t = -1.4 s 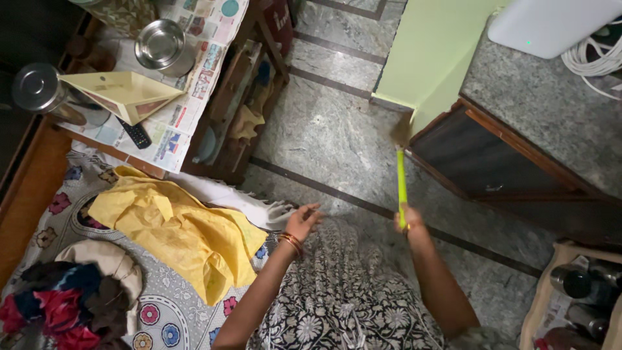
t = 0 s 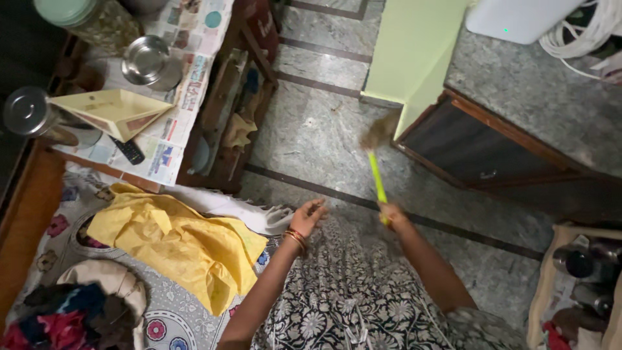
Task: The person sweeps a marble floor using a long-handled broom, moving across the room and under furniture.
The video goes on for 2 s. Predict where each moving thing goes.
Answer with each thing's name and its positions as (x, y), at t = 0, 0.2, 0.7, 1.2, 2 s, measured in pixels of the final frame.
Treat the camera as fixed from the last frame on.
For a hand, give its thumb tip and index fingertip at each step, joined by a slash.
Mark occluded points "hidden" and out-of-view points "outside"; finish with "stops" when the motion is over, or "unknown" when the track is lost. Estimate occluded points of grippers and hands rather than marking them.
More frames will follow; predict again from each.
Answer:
broom with lime-green handle: (376, 171) (364, 159) (377, 169) (387, 189) (383, 214)
right hand: (376, 199)/(377, 205) (372, 197)/(375, 202) (379, 196)/(379, 207) (391, 233)/(389, 241) (384, 253)/(387, 261)

